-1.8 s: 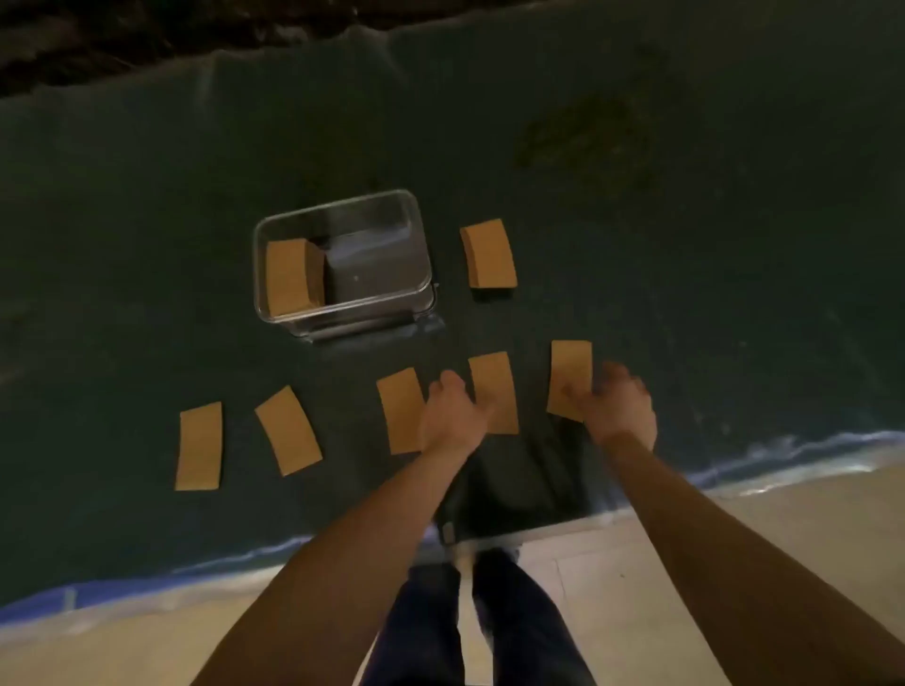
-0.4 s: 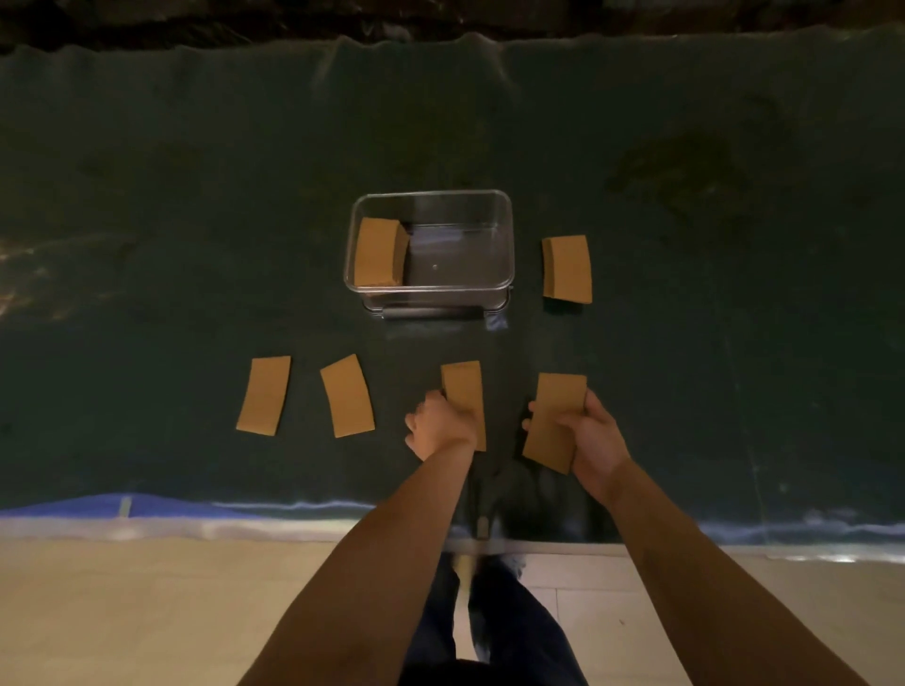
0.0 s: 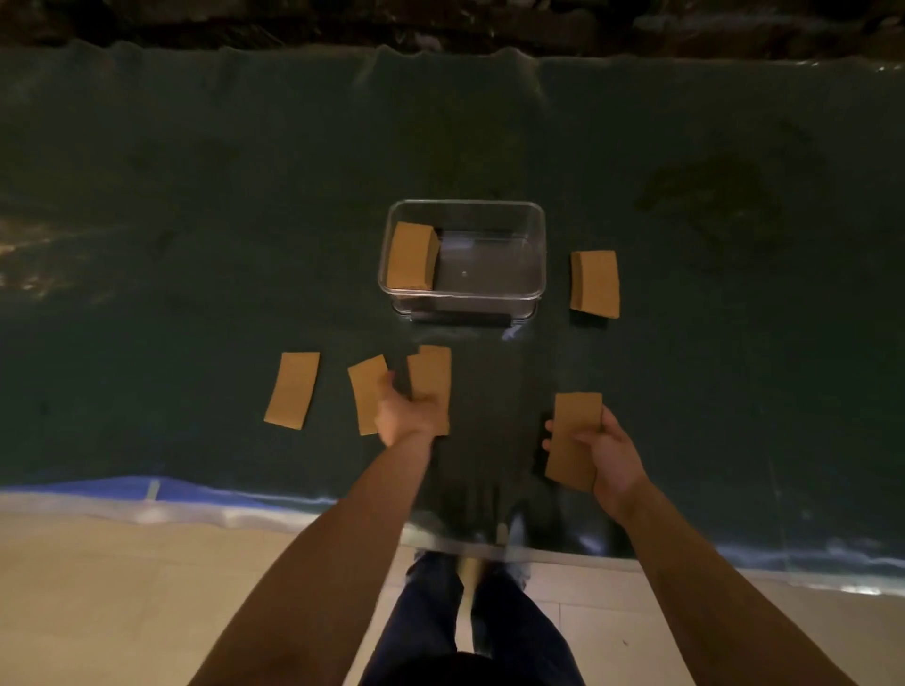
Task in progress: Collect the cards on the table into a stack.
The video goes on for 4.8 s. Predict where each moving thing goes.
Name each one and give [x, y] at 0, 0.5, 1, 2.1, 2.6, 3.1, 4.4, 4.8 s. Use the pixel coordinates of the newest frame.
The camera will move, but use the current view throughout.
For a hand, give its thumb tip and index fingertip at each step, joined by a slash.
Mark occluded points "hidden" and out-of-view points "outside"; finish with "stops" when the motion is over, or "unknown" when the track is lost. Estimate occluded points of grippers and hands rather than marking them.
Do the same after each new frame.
brown cardboard card: [574, 440] [542, 431] [530, 435] [466, 418] [369, 357] [362, 388] hidden hidden
brown cardboard card: [436, 388] [385, 392] hidden hidden hidden hidden hidden hidden
brown cardboard card: [293, 389] [293, 389] [293, 389] [293, 389] [293, 389] [293, 389] [377, 390] [381, 392]
left hand: [433, 397]/[396, 376] [386, 403]/[369, 387] [533, 443]/[514, 421] [462, 471]/[495, 346] [372, 410]/[388, 296] [355, 439]/[374, 326] [358, 345]/[356, 339] [367, 347]/[368, 337]
right hand: [574, 436]/[571, 404] [540, 423]/[539, 387] [510, 409]/[500, 409] [458, 324]/[425, 361] [373, 310]/[352, 331] [382, 312]/[346, 349] [387, 313]/[345, 361] [388, 311]/[346, 361]

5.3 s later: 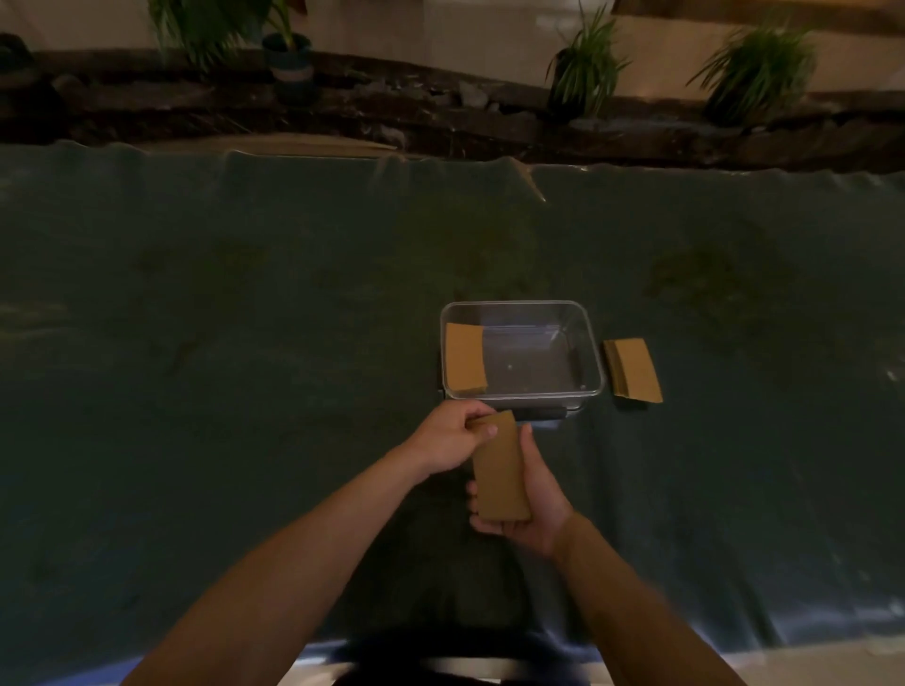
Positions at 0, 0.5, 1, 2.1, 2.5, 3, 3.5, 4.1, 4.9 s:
brown cardboard card: [499, 467] [617, 453] [714, 437] hidden hidden hidden hidden hidden hidden
stack of brown cardboard cards: [633, 371] [633, 371] [633, 371] [643, 373] [627, 374] [620, 380] [629, 388] [654, 416] [474, 500]
left hand: [499, 425]/[504, 417] [648, 480]/[616, 396] [732, 488]/[753, 382] [650, 364]/[644, 356] [631, 362]/[618, 355] [629, 365]/[599, 355] [645, 369]/[626, 370] [684, 414]/[659, 397] [469, 538]/[460, 491]
right hand: [520, 424]/[465, 463] [640, 404]/[585, 432] [732, 386]/[689, 405] [673, 356]/[667, 366] [657, 356]/[657, 369] [648, 364]/[655, 358] [656, 377]/[643, 381] [693, 424]/[677, 404] [506, 539]/[493, 494]

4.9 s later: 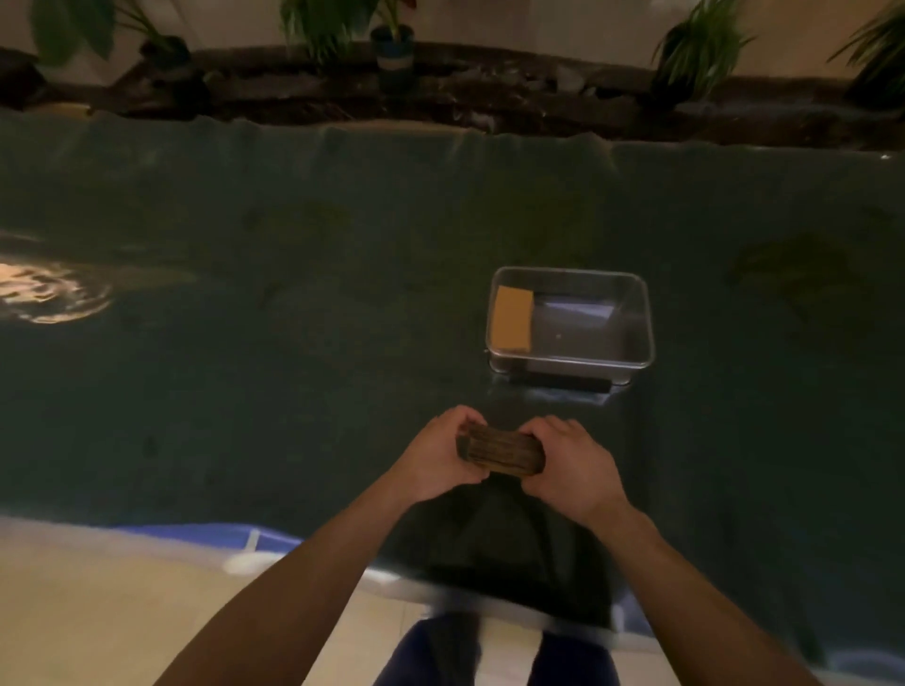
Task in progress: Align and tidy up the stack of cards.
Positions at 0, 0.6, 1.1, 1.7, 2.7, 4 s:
stack of brown cardboard cards: [501, 450] [480, 454] [474, 449] [448, 447] [448, 449] [463, 455]
left hand: [487, 476]/[484, 432] [462, 476]/[463, 439] [457, 469]/[456, 430] [424, 476]/[412, 406] [377, 437]/[400, 430] [446, 482]/[461, 432]
right hand: [522, 483]/[515, 439] [494, 478]/[497, 442] [484, 473]/[493, 437] [460, 472]/[471, 437] stops

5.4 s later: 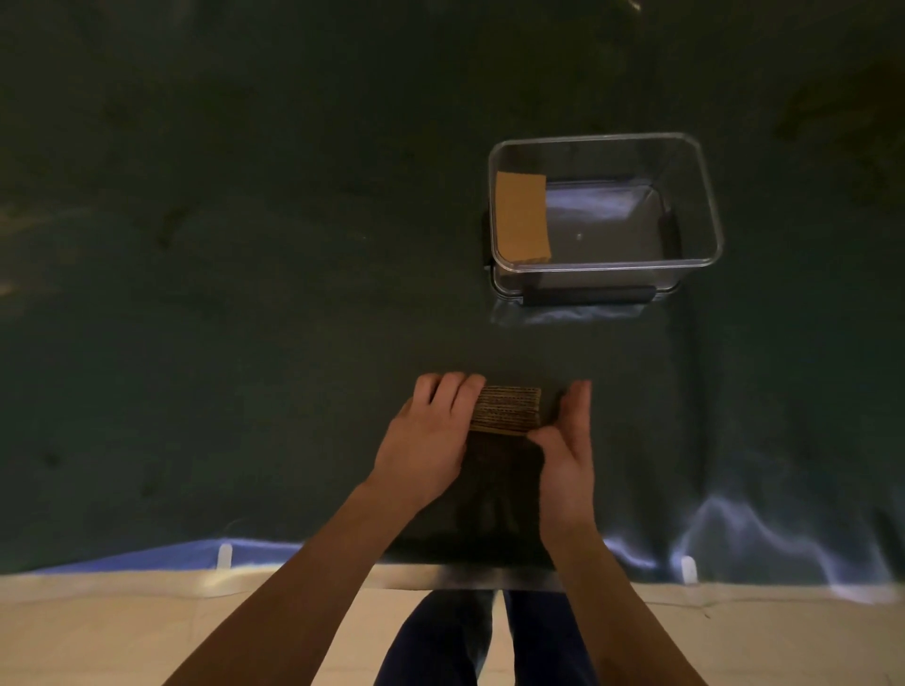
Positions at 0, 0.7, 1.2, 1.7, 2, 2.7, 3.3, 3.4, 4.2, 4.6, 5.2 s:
stack of brown cardboard cards: [501, 409] [496, 412] [474, 409] [476, 408] [475, 408] [485, 408] [483, 417] [480, 414] [488, 423] [486, 420] [466, 396]
left hand: [454, 442]/[472, 383] [455, 439]/[472, 386] [353, 427]/[322, 389] [422, 428]/[416, 391] [408, 429]/[385, 369] [457, 446]/[459, 384] [451, 442]/[451, 396] [452, 442]/[448, 397] [456, 455]/[451, 411] [454, 456]/[450, 415] [483, 429]/[459, 368]
right hand: [521, 438]/[561, 379] [493, 444]/[505, 378] [492, 435]/[499, 387] [492, 436]/[498, 388] [490, 437]/[497, 388] [499, 433]/[506, 388] [508, 440]/[516, 393] [505, 438]/[513, 393] [514, 445]/[520, 403] [512, 444]/[520, 407] [470, 458]/[494, 379]

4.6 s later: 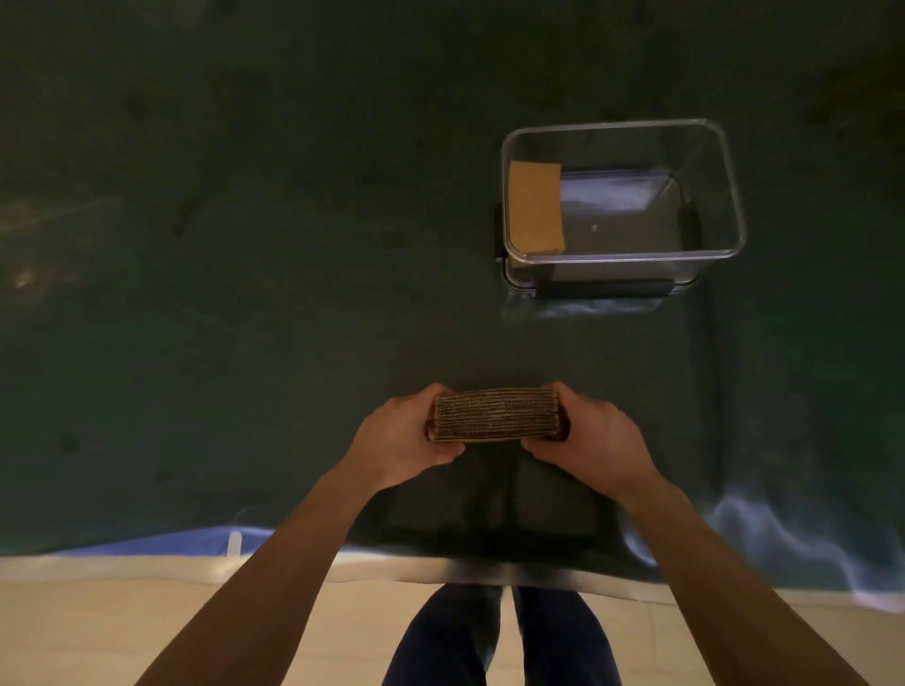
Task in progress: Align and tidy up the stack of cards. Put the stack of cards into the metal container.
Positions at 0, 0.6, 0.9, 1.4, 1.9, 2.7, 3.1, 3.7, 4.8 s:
stack of brown cardboard cards: [496, 414] [476, 389] [478, 408] [479, 412] [536, 369] [798, 178] [748, 150] [666, 211] [680, 213]
left hand: [464, 450]/[460, 408] [493, 423]/[470, 360] [494, 449]/[482, 388] [492, 453]/[478, 395] [557, 366]/[542, 355] [828, 147]/[758, 169] [760, 132]/[715, 153] [670, 197]/[642, 198] [673, 210]/[674, 227]
right hand: [523, 439]/[531, 402] [479, 452]/[505, 372] [460, 447]/[474, 366] [456, 438]/[470, 383] [518, 406]/[529, 353] [822, 150]/[786, 161] [760, 125]/[736, 147] [739, 170]/[728, 163] [734, 171]/[731, 161]

